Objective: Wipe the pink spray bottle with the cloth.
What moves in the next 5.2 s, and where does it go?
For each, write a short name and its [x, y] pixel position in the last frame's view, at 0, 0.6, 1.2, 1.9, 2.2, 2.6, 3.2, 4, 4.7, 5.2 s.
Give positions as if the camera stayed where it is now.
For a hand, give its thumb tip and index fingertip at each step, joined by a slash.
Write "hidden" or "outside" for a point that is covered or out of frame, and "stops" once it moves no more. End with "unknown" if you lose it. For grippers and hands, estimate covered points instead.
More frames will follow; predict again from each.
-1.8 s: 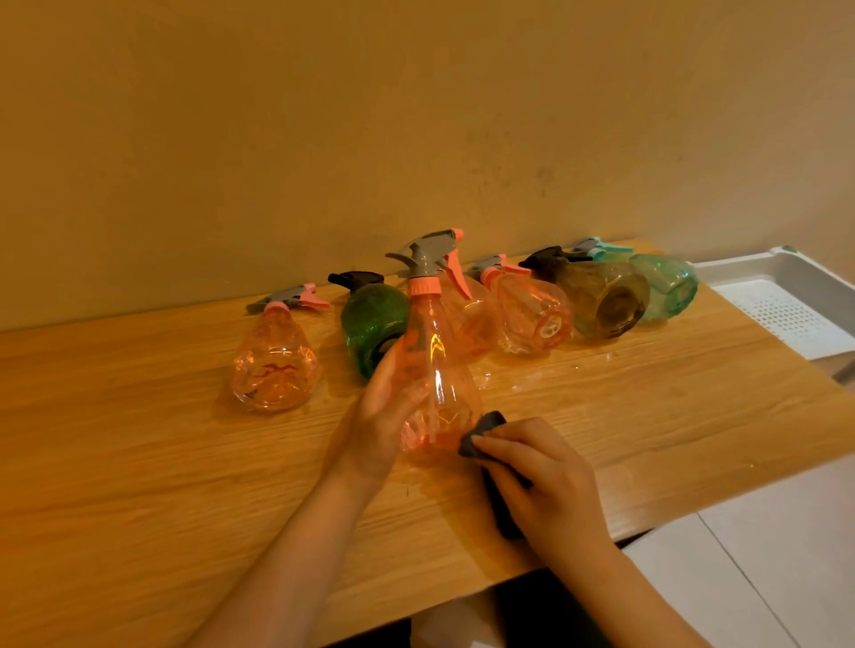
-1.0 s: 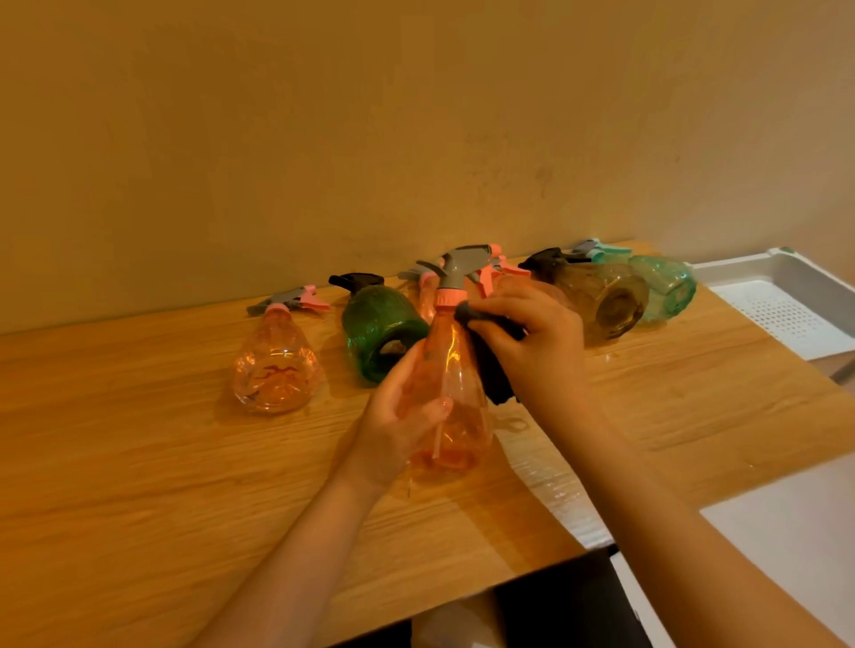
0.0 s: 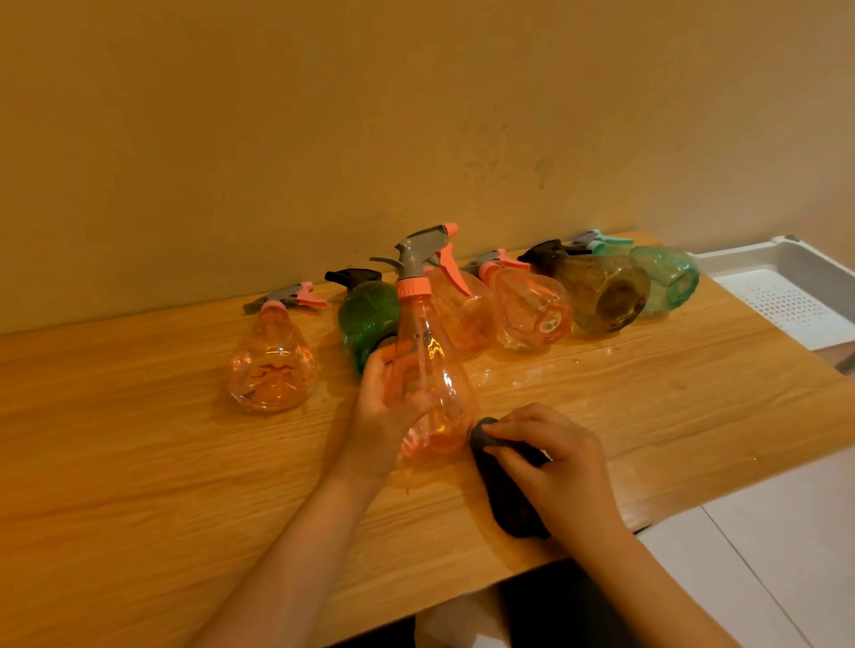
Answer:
pink spray bottle: [427, 374] [442, 377] [435, 371] [439, 377] [439, 377] [434, 372] [426, 375] [444, 379] [432, 374] [431, 372]
dark gray cloth: [504, 482] [482, 353] [500, 487] [498, 421] [474, 338] [496, 431] [497, 480] [485, 360] [502, 472] [497, 475]
left hand: [441, 393]/[423, 342] [464, 398]/[433, 329] [443, 380]/[426, 325] [451, 393]/[439, 336] [454, 393]/[444, 337] [444, 385]/[433, 332] [422, 387]/[427, 342] [444, 393]/[439, 338] [420, 371]/[420, 325] [439, 383]/[419, 322]
right hand: [485, 443]/[478, 424] [465, 312]/[464, 299] [483, 451]/[471, 434] [478, 374]/[474, 360] [461, 318]/[464, 300] [484, 396]/[471, 378] [491, 444]/[481, 427] [456, 327]/[450, 310] [483, 433]/[468, 417] [482, 432]/[470, 417]

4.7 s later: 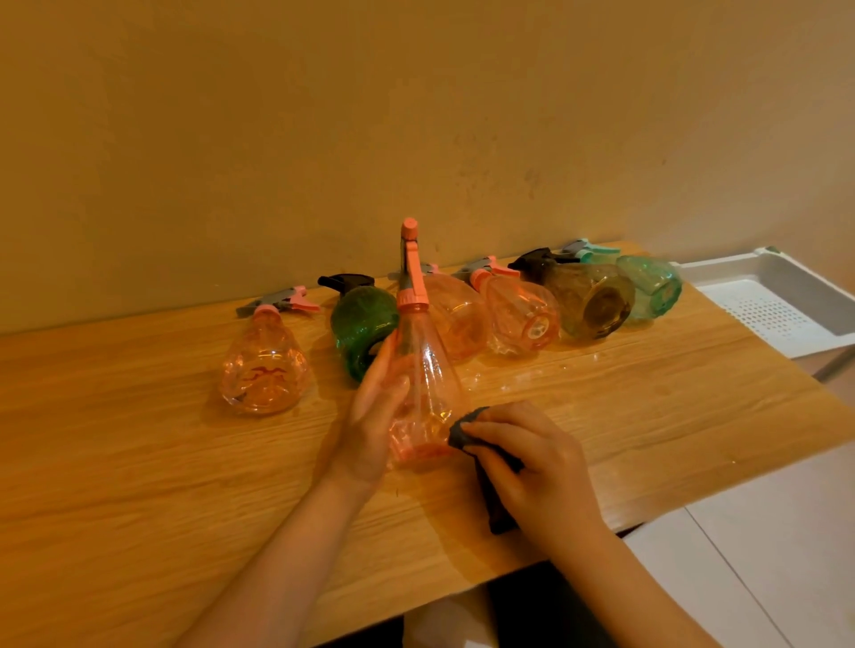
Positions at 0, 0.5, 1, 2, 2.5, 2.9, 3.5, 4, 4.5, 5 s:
pink spray bottle: [422, 378] [421, 376] [433, 389] [425, 381] [430, 388] [428, 390] [424, 389] [421, 384] [435, 397] [421, 375]
dark gray cloth: [489, 474] [484, 477] [474, 369] [485, 478] [487, 434] [476, 389] [485, 485] [494, 465] [473, 375] [518, 488]
left hand: [411, 375]/[411, 330] [429, 386]/[411, 327] [440, 397]/[430, 336] [440, 392]/[424, 335] [436, 395]/[428, 338] [432, 397]/[427, 344] [435, 387]/[421, 343] [428, 394]/[423, 338] [437, 396]/[437, 344] [445, 376]/[412, 326]
right hand: [471, 436]/[457, 420] [470, 435]/[459, 420] [451, 324]/[444, 307] [469, 450]/[453, 436] [465, 390]/[458, 375] [450, 349]/[442, 330] [473, 459]/[461, 441] [482, 421]/[469, 407] [448, 353]/[442, 337] [507, 443]/[492, 425]

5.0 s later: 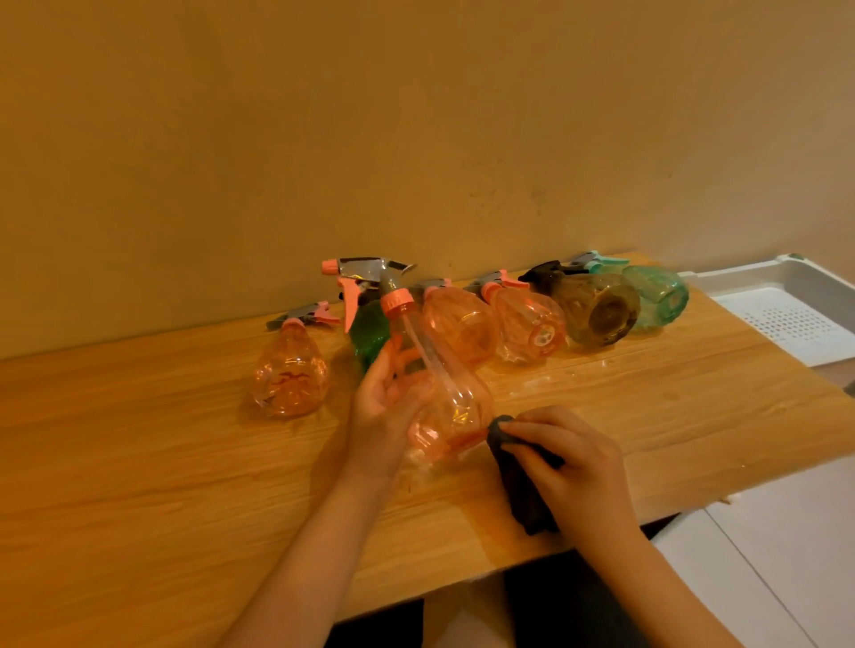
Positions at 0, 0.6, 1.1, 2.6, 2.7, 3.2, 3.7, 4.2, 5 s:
pink spray bottle: [429, 377] [357, 450] [357, 475] [370, 404] [368, 405] [376, 408] [376, 409] [389, 423] [389, 432]
dark gray cloth: [518, 481] [463, 492] [458, 483] [451, 411] [457, 423] [470, 423] [471, 423] [475, 423] [495, 452]
left hand: [450, 378]/[421, 333] [376, 442]/[335, 417] [350, 447]/[297, 404] [418, 450]/[380, 346] [406, 444]/[373, 344] [405, 448]/[383, 352] [399, 449]/[382, 356] [414, 453]/[398, 357] [422, 465]/[411, 368]
right hand: [508, 438]/[495, 423] [442, 452]/[429, 437] [433, 444]/[422, 426] [417, 380]/[407, 362] [420, 393]/[412, 376] [440, 381]/[433, 372] [444, 380]/[437, 361] [447, 379]/[437, 359] [464, 413]/[455, 400]

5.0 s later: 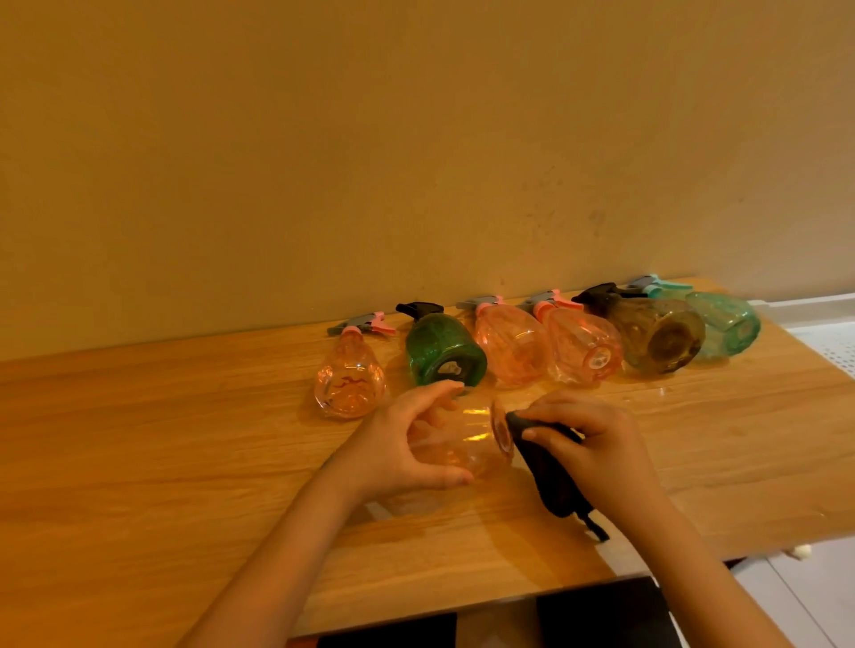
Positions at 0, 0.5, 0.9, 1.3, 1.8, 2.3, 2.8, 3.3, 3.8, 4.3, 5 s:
pink spray bottle: [444, 441] [429, 463] [416, 471] [402, 492] [440, 436] [453, 418] [456, 413] [448, 413] [451, 419] [437, 412] [440, 418]
dark gray cloth: [549, 470] [537, 455] [505, 462] [493, 508] [492, 430] [485, 386] [479, 380] [478, 389] [475, 387] [472, 394] [463, 386]
left hand: [474, 476]/[468, 381] [457, 508]/[456, 388] [395, 441]/[402, 469] [418, 475]/[395, 467] [462, 445]/[423, 387] [469, 427]/[439, 370] [473, 426]/[447, 368] [470, 428]/[436, 358] [469, 434]/[431, 360] [440, 429]/[425, 350] [469, 431]/[421, 350]
right hand: [517, 429]/[512, 415] [511, 411]/[501, 399] [467, 415]/[457, 411] [459, 466]/[447, 460] [476, 390]/[465, 372] [476, 346]/[470, 327] [466, 349]/[461, 331] [472, 351]/[468, 324] [464, 356]/[463, 331] [466, 359]/[463, 335] [456, 360]/[451, 336]

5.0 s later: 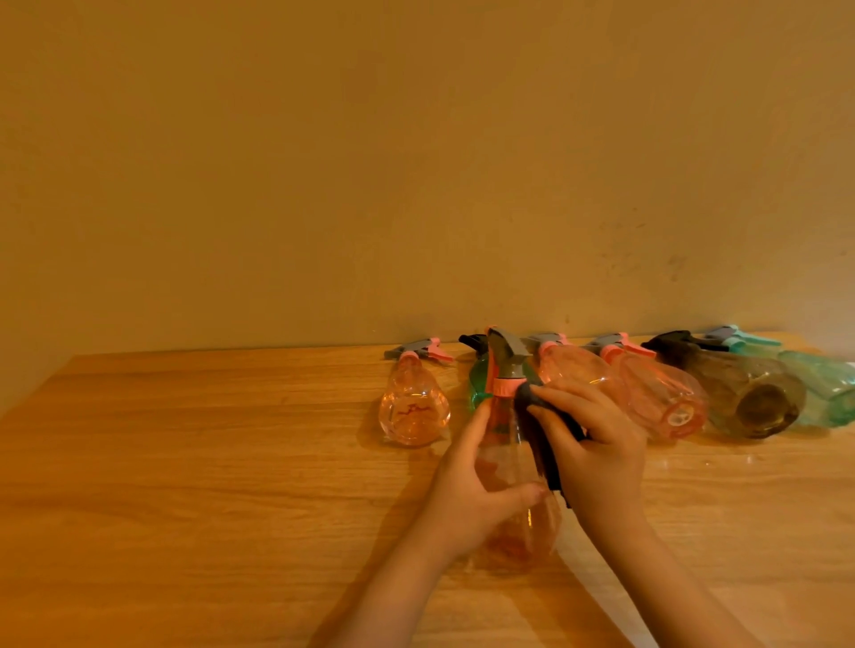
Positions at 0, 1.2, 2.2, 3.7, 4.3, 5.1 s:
dark gray cloth: [542, 436] [547, 438] [558, 443] [569, 369] [578, 380] [556, 398]
left hand: [544, 483]/[496, 391] [537, 472]/[510, 406] [529, 444]/[507, 385] [517, 442]/[514, 404] [510, 451]/[511, 409] [517, 456]/[509, 409]
right hand: [536, 406]/[533, 381] [540, 400]/[538, 375] [552, 404]/[555, 381] [561, 333]/[556, 314] [574, 338]/[570, 327] [546, 363]/[541, 351]

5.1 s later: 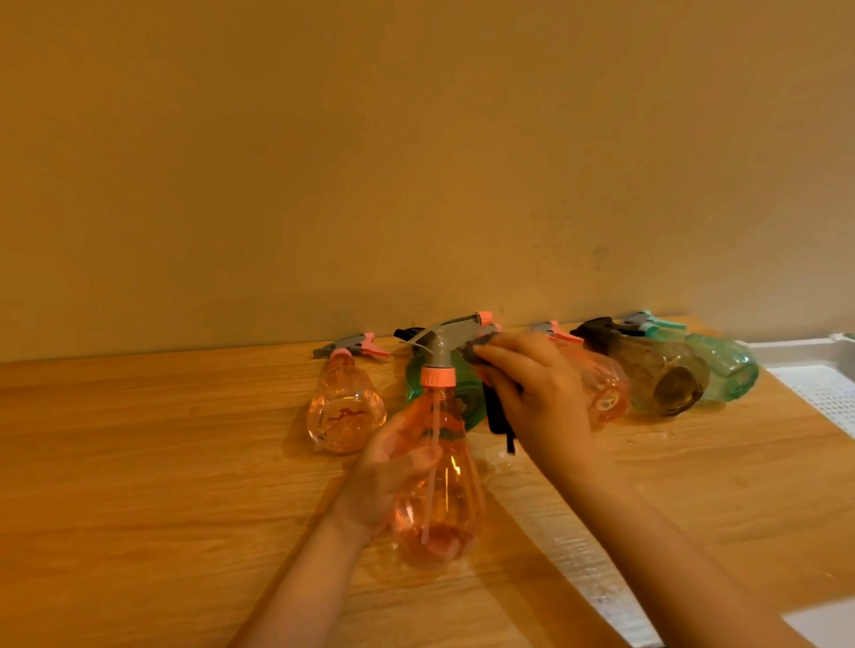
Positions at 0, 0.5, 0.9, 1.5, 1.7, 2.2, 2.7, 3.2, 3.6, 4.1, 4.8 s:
pink spray bottle: [438, 465] [446, 464] [448, 461] [452, 451] [454, 453] [459, 462] [463, 463] [462, 462] [471, 463] [482, 464] [480, 493]
dark gray cloth: [494, 394] [460, 338] [482, 393] [503, 399] [512, 392] [481, 343] [541, 356] [541, 360] [553, 352] [542, 382] [559, 380]
left hand: [458, 462]/[448, 407] [459, 466]/[449, 405] [490, 451]/[460, 394] [489, 448]/[466, 392] [492, 453]/[461, 393] [501, 471]/[471, 401] [500, 483]/[471, 397] [501, 480]/[472, 398] [512, 476]/[482, 394] [509, 456]/[493, 404] [502, 440]/[496, 417]
right hand: [484, 359]/[479, 346] [458, 329]/[450, 314] [464, 349]/[456, 333] [496, 351]/[488, 336] [492, 339]/[481, 324] [485, 340]/[466, 327] [532, 316]/[522, 289] [526, 305]/[516, 283] [551, 306]/[537, 287] [542, 337]/[532, 314] [549, 334]/[532, 319]

